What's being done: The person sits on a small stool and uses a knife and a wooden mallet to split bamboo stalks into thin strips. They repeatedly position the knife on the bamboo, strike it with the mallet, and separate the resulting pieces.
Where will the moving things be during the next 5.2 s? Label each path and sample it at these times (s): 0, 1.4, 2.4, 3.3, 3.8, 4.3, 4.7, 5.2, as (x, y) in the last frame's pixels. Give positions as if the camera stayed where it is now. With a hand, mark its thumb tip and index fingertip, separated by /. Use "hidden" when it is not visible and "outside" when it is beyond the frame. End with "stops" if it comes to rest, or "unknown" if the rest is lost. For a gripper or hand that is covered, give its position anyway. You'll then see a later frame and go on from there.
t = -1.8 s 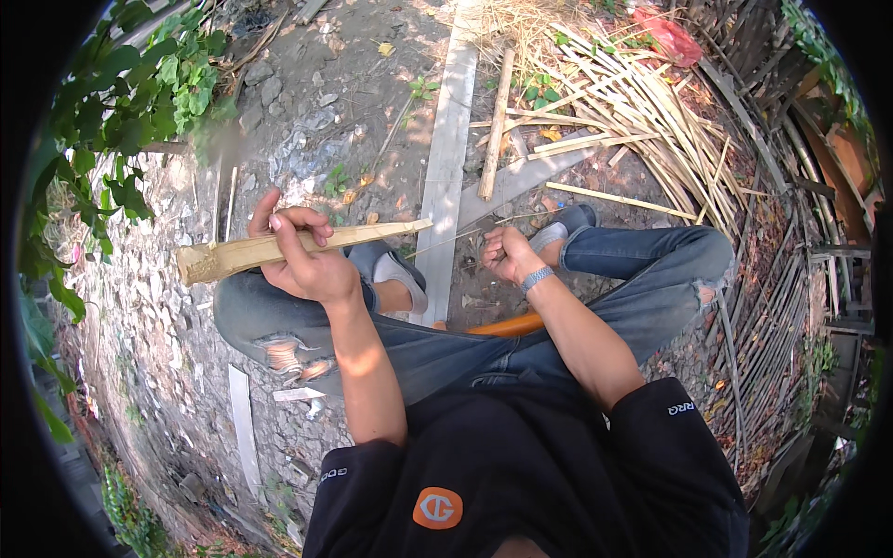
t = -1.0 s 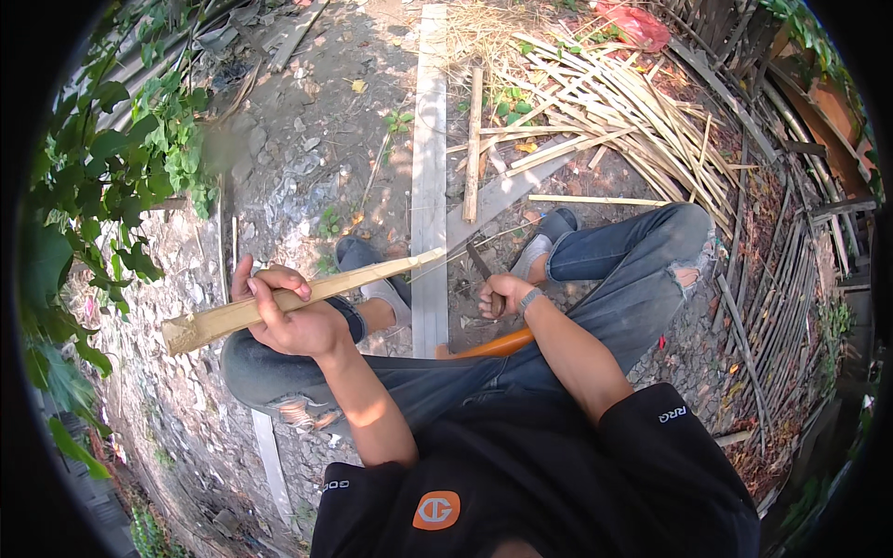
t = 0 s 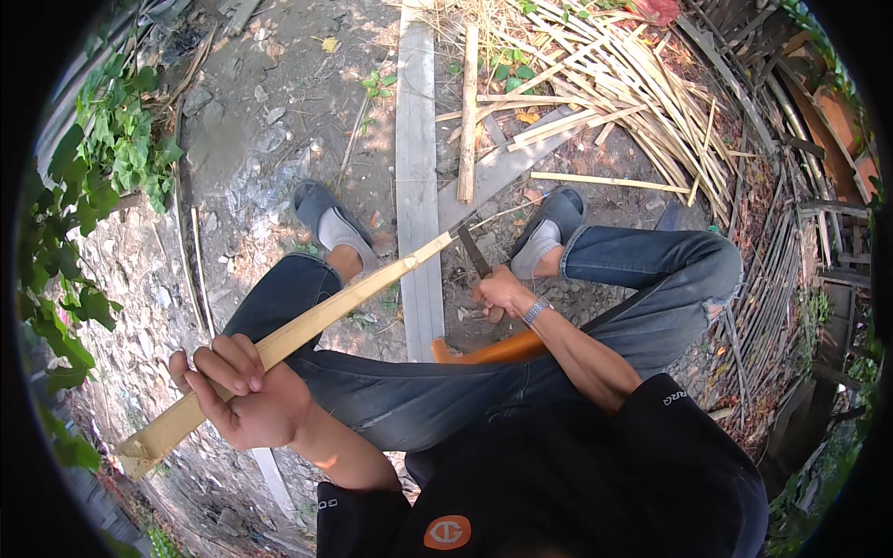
flat split bamboo slat: (307, 328) (296, 312) (336, 287) (342, 293) (344, 295) (338, 297) (341, 199) (412, 94)
long knife with wooden handle: (476, 257) (577, 141) (530, 137) (484, 164) (696, 173) (789, 324) (795, 325) (502, 177)
thick round wooden mallet stick: (469, 112) (469, 112) (514, 100) (495, 126) (668, 153) (799, 299) (740, 362) (740, 362)
left hand: (187, 382)/(178, 349) (188, 352)/(176, 318) (270, 274)/(284, 249) (282, 268)/(295, 245) (282, 273)/(296, 249) (270, 284)/(282, 253) (266, 165)/(304, 158) (402, 49)/(416, 81)
right hand: (474, 291)/(480, 295) (554, 171)/(564, 174) (504, 167)/(516, 165) (460, 213)/(464, 207) (684, 242)/(676, 229) (757, 342)/(763, 337) (760, 309)/(762, 312) (514, 212)/(505, 197)

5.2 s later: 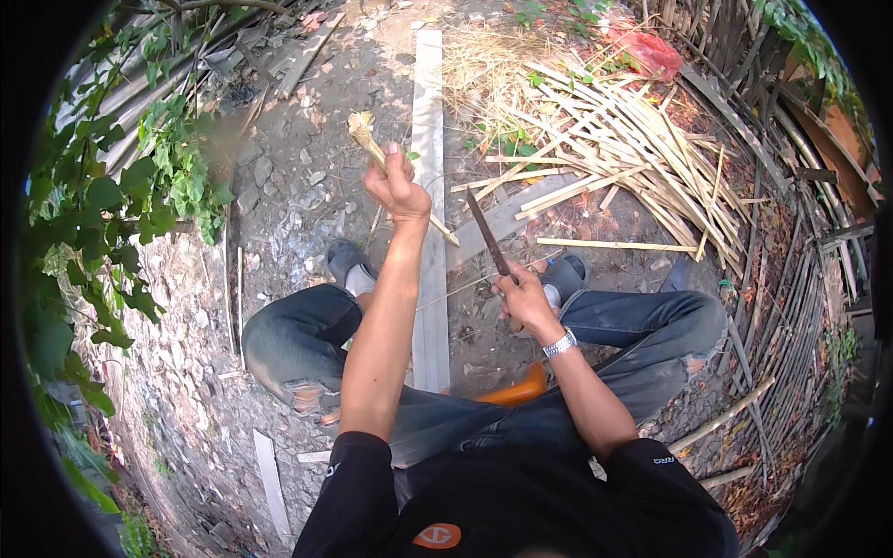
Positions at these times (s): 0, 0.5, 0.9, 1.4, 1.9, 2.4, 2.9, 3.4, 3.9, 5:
flat split bamboo slat: (399, 179) (387, 149) (396, 150) (401, 152) (391, 157) (403, 148) (381, 169) (370, 199) (381, 188) (400, 183)
long knife with wooden handle: (491, 244) (469, 124) (487, 243) (488, 263) (533, 188) (562, 180) (582, 183) (535, 132) (529, 165) (484, 166)
left hand: (390, 144)/(403, 168) (387, 127)/(403, 135) (406, 127)/(411, 148) (376, 142)/(405, 159) (368, 141)/(398, 158) (383, 136)/(411, 154) (352, 156)/(386, 168) (331, 192)/(369, 198) (346, 180)/(383, 186) (379, 176)/(408, 183)
right hand: (500, 275)/(496, 262) (474, 166)/(474, 151) (491, 265)/(495, 276) (483, 297)/(493, 299) (503, 231)/(500, 240) (496, 226)/(492, 242) (503, 228)/(500, 243) (484, 205)/(486, 222) (490, 251)/(489, 253) (477, 235)/(483, 245)

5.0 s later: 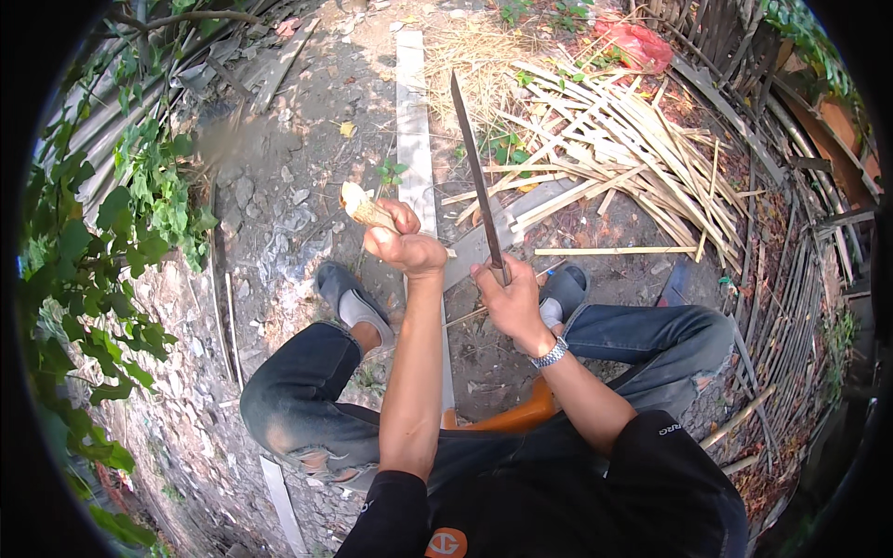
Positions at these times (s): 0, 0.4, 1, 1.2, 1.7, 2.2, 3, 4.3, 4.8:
flat split bamboo slat: (391, 223) (396, 203) (388, 210) (386, 210) (377, 216) (376, 230) (336, 243) (374, 196) (378, 210)
long knife with wooden handle: (480, 188) (467, 292) (466, 250) (538, 227) (461, 301) (483, 334) (784, 460) (500, 205) (490, 247)
left hand: (367, 220)/(399, 219) (381, 200)/(412, 209) (365, 215)/(400, 217) (366, 211)/(403, 217) (345, 218)/(381, 212) (337, 223)/(375, 222) (286, 243)/(323, 234) (352, 191)/(385, 203) (347, 201)/(378, 213)
right hand: (476, 265)/(483, 274) (473, 321)/(476, 328) (472, 310)/(477, 317) (482, 295)/(482, 304) (476, 330)/(478, 340) (471, 342)/(477, 345) (738, 443)/(692, 497) (495, 267)/(498, 281) (495, 293)/(500, 297)

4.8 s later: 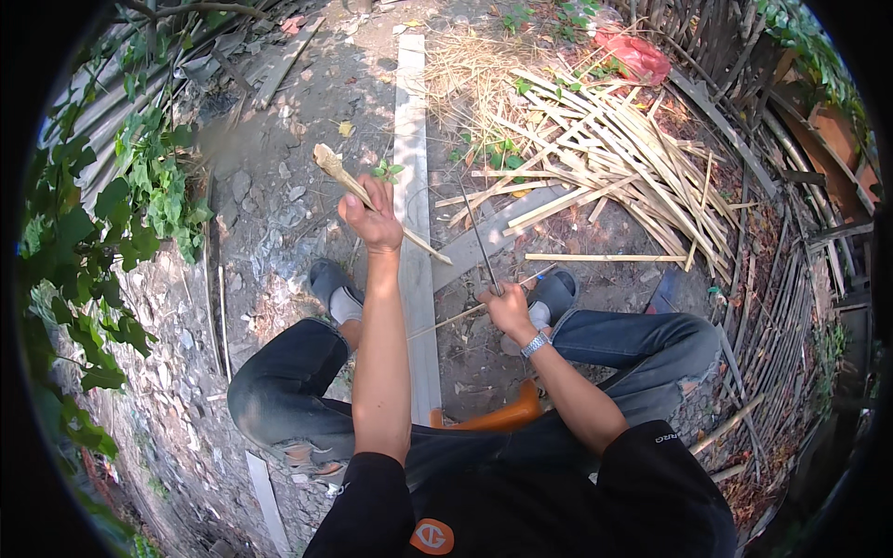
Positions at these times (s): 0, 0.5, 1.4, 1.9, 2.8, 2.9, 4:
flat split bamboo slat: (374, 205) (368, 225) (440, 214) (500, 180) (416, 204) (415, 203) (427, 193)
long knife with wooden handle: (481, 248) (468, 269) (627, 199) (574, 99) (477, 177) (473, 181) (570, 177)
left hand: (344, 195)/(373, 208) (307, 226)/(364, 225) (267, 266)/(299, 239) (441, 175)/(427, 148) (383, 153)/(374, 146) (382, 153)/(374, 146) (409, 126)/(397, 122)
right hand: (485, 294)/(490, 299) (473, 307)/(484, 318) (566, 179)/(568, 206) (495, 199)/(524, 198) (500, 242)/(494, 280) (498, 243)/(491, 282) (609, 247)/(567, 294)

